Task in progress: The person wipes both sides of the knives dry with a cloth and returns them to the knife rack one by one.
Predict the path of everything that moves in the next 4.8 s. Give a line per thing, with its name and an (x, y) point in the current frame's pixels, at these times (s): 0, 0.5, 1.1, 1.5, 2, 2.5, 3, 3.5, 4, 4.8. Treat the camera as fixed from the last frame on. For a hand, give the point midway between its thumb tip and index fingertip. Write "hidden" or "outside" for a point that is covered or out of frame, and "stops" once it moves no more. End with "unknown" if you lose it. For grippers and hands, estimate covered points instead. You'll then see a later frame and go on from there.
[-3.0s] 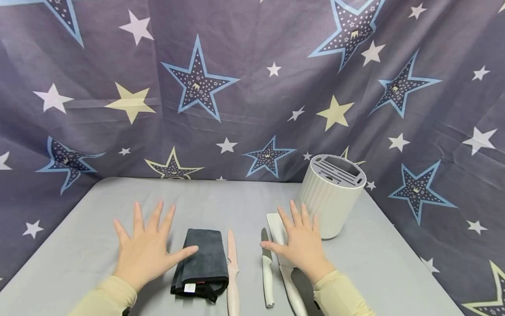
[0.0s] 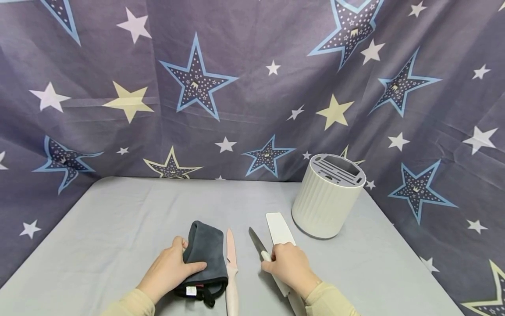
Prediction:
dark grey folded cloth: (204, 259) (205, 248) (208, 234) (209, 230) (216, 230) (224, 231) (229, 234) stops
small white-handled knife: (267, 257) (267, 251) (265, 247) (262, 247) (257, 248) stops
left hand: (192, 255) (194, 241) (193, 233) (190, 229) (196, 225) (204, 226) (210, 229) (212, 231) (219, 231) (220, 235)
right hand: (263, 264) (264, 256) (264, 252) (260, 251) (256, 251) (253, 253) stops

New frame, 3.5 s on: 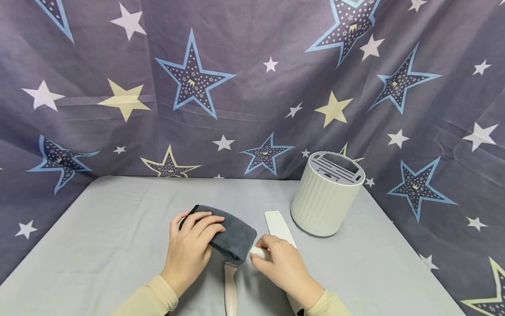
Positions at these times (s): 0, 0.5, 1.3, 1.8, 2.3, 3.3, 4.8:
dark grey folded cloth: (227, 234) (228, 233) (229, 235) (228, 235) (222, 234) (217, 229) (211, 233)
small white-handled knife: (254, 251) (255, 250) (254, 250) (253, 249) (252, 246) (254, 241) (250, 240)
left hand: (209, 230) (216, 230) (217, 234) (217, 233) (209, 231) (204, 227) (198, 230)

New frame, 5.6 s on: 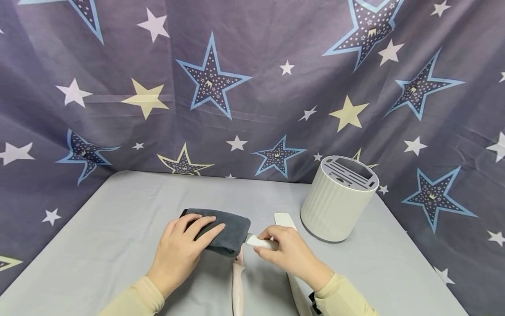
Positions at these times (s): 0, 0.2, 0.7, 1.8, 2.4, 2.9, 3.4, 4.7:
dark grey folded cloth: (221, 233) (225, 232) (231, 233) (217, 228) (221, 230) (230, 234) (234, 236) (219, 230)
small white-handled knife: (252, 241) (253, 241) (257, 244) (261, 243) (261, 243) (258, 245) (261, 247) (265, 243)
left hand: (210, 230) (213, 230) (221, 231) (204, 226) (211, 228) (221, 233) (223, 234) (204, 231)
right hand: (251, 244) (250, 244) (251, 245) (260, 247) (260, 247) (257, 248) (256, 248) (264, 247)

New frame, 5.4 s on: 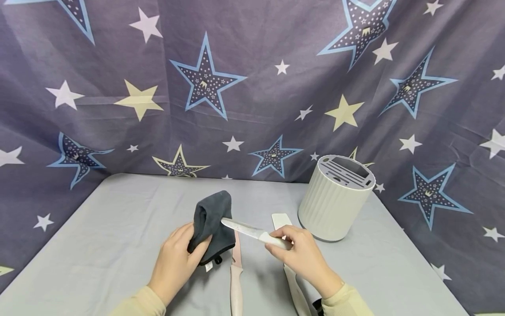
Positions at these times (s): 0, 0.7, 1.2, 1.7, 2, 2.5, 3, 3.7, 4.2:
dark grey folded cloth: (214, 228) (221, 235) (232, 244) (237, 246) (237, 246) (230, 243) (225, 240) (218, 235) (220, 238)
small white-handled knife: (260, 235) (256, 230) (250, 230) (247, 230) (247, 230) (249, 230) stops
left hand: (201, 230) (209, 227) (218, 232) (225, 233) (224, 233) (218, 232) (210, 228) (201, 224) (205, 226)
right hand: (262, 242) (258, 238) (252, 238) (249, 239) (249, 239) (252, 240) stops

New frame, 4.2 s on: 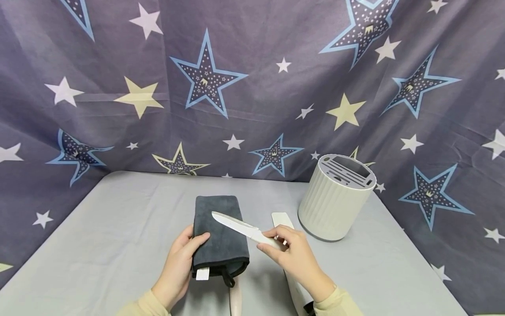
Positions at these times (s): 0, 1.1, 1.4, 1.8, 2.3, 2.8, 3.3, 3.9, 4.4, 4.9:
dark grey folded cloth: (220, 237) (226, 242) (228, 245) (231, 248) (231, 248) (227, 245) (225, 242) (221, 237) (217, 232) (220, 232)
small white-handled knife: (251, 232) (246, 231) (244, 231) (242, 231) (242, 231) (246, 232) (250, 232) (255, 233) (261, 232) (259, 228)
left hand: (205, 225) (210, 228) (213, 229) (218, 232) (217, 233) (214, 231) (211, 229) (206, 226) stops

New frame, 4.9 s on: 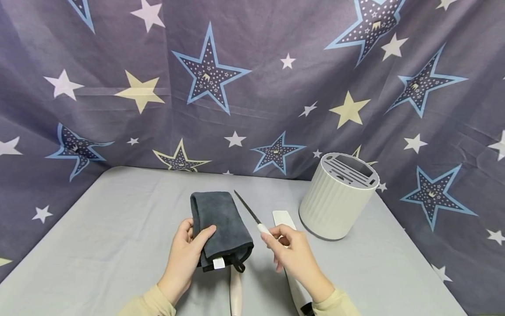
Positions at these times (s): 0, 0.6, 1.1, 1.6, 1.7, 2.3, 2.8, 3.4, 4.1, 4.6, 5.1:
dark grey folded cloth: (221, 230) (228, 234) (233, 233) (234, 231) (235, 231) (237, 233) (241, 240) (250, 250) (251, 251) (247, 246) (243, 239)
small white-handled knife: (261, 226) (258, 219) (252, 217) (250, 216) (250, 216) (251, 214) (256, 210) (265, 204) (265, 205) (262, 206) (258, 209)
left hand: (205, 221) (216, 225) (224, 225) (227, 222) (228, 222) (230, 227) (236, 233) (245, 242) (245, 243) (242, 237) (237, 230)
right hand: (256, 237) (253, 229) (247, 225) (244, 224) (244, 224) (245, 224) (249, 218) (257, 212) (258, 213) (255, 215) (251, 219)

